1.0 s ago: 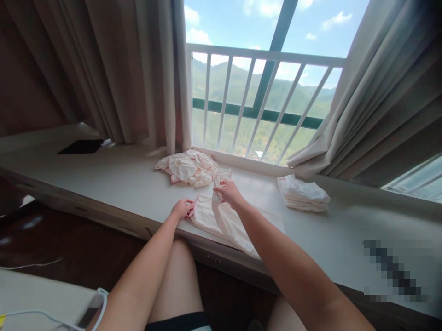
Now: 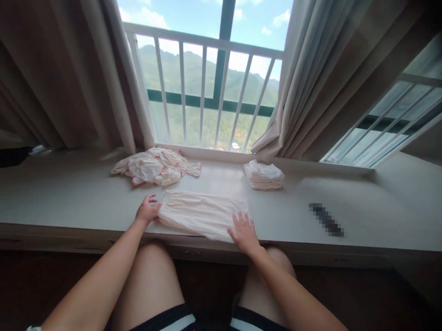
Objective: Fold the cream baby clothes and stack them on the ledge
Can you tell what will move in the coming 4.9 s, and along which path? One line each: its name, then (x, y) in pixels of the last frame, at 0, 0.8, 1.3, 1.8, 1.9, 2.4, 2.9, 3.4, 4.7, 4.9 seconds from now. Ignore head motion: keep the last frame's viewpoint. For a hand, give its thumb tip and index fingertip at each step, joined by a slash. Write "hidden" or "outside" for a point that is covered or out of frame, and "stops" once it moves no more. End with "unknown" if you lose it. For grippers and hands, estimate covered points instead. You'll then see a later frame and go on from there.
cream baby pants: (204, 215) (219, 210) (219, 210) (234, 213) (233, 213) (214, 212) (209, 211) (210, 213) (210, 208) (212, 209)
left hand: (163, 202)/(157, 195) (214, 208)/(209, 195) (221, 199)/(220, 193) (196, 212)/(198, 203) (196, 213)/(199, 203) (193, 214)/(196, 203) (189, 213)/(194, 200) stops
right hand: (229, 229)/(234, 215) (237, 211)/(240, 199) (263, 209)/(271, 199) (271, 219)/(274, 216) (268, 217)/(268, 214) (210, 195)/(213, 192) (206, 219)/(207, 210) (229, 218)/(234, 215) (213, 206)/(215, 205) (218, 207)/(217, 204)

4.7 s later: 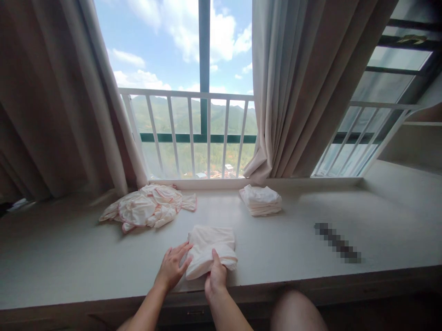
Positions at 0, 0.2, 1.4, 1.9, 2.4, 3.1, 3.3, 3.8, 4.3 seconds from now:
cream baby pants: (211, 250) (213, 250) (261, 193) stops
left hand: (190, 258)/(193, 246) (190, 256)/(193, 245) (190, 255)/(193, 245) (191, 256)/(193, 243) (190, 257)/(193, 244) (191, 257)/(193, 247) (191, 259)/(192, 251) (171, 237)/(170, 230) (173, 234)/(169, 228)
right hand: (214, 249)/(216, 246) (219, 249)/(218, 244) (272, 196)/(269, 195) (277, 196)/(281, 193) (249, 195)/(256, 192) (244, 248)/(248, 234) stops

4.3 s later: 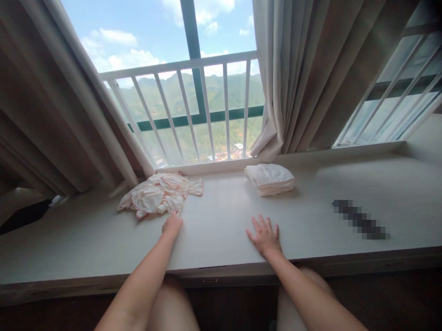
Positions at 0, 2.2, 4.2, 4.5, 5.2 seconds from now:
cream baby top with pink trim: (160, 191) (233, 203) (205, 264) (204, 272) (208, 288)
cream garment with gathered cuffs: (173, 204) (187, 233) (169, 230) stops
left hand: (180, 219)/(176, 213) (202, 233)/(198, 221) (208, 257)/(215, 264) (202, 278)/(195, 275) unknown
right hand: (248, 231)/(253, 218) (266, 228)/(264, 219) unknown

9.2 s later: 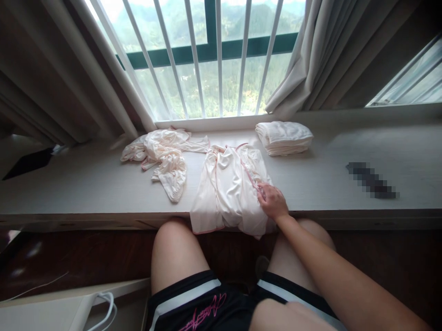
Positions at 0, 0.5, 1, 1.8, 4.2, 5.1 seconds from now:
right hand: (260, 193)/(258, 185) (260, 194)/(259, 186) (260, 193)/(260, 185) (261, 192)/(260, 185) (274, 185)/(271, 182) (266, 189)/(264, 185)

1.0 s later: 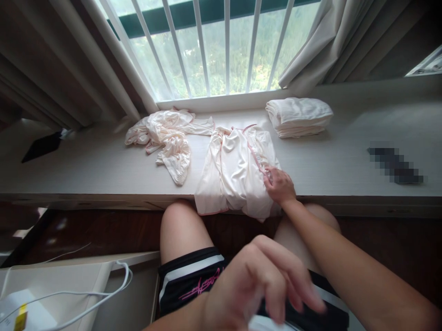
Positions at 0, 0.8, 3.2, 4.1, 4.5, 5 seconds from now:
left hand: (282, 330)/(274, 298) (229, 239)/(226, 234) (228, 240)/(228, 239) (227, 249)/(227, 244) (226, 243)/(228, 237) (232, 240)/(236, 235)
right hand: (265, 177)/(265, 169) (266, 176)/(265, 168) (280, 168)/(277, 165) (271, 172)/(269, 168) (266, 173)/(266, 170) (265, 174)/(264, 171)

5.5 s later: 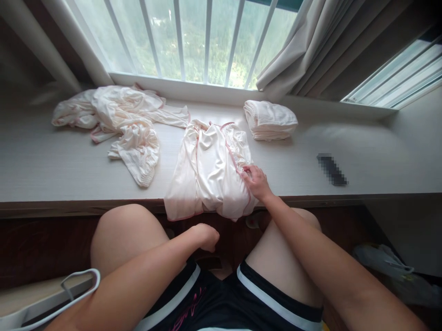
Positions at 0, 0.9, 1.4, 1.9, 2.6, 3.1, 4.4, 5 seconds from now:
cream baby top with pink trim: (211, 170) (216, 168) (217, 168) (217, 169) (218, 168) (217, 168) (219, 170) (222, 166)
left hand: (210, 253)/(210, 248) (203, 246)/(201, 249) (209, 253)/(205, 250) (200, 256)/(208, 247) (212, 246)/(211, 241) unknown
right hand: (242, 173)/(242, 169) (239, 164)/(243, 171) (244, 179)/(238, 176) (240, 178)/(240, 177) (240, 179)/(237, 177) (239, 178)/(237, 175) (235, 171)/(234, 170) (226, 172)/(223, 168)

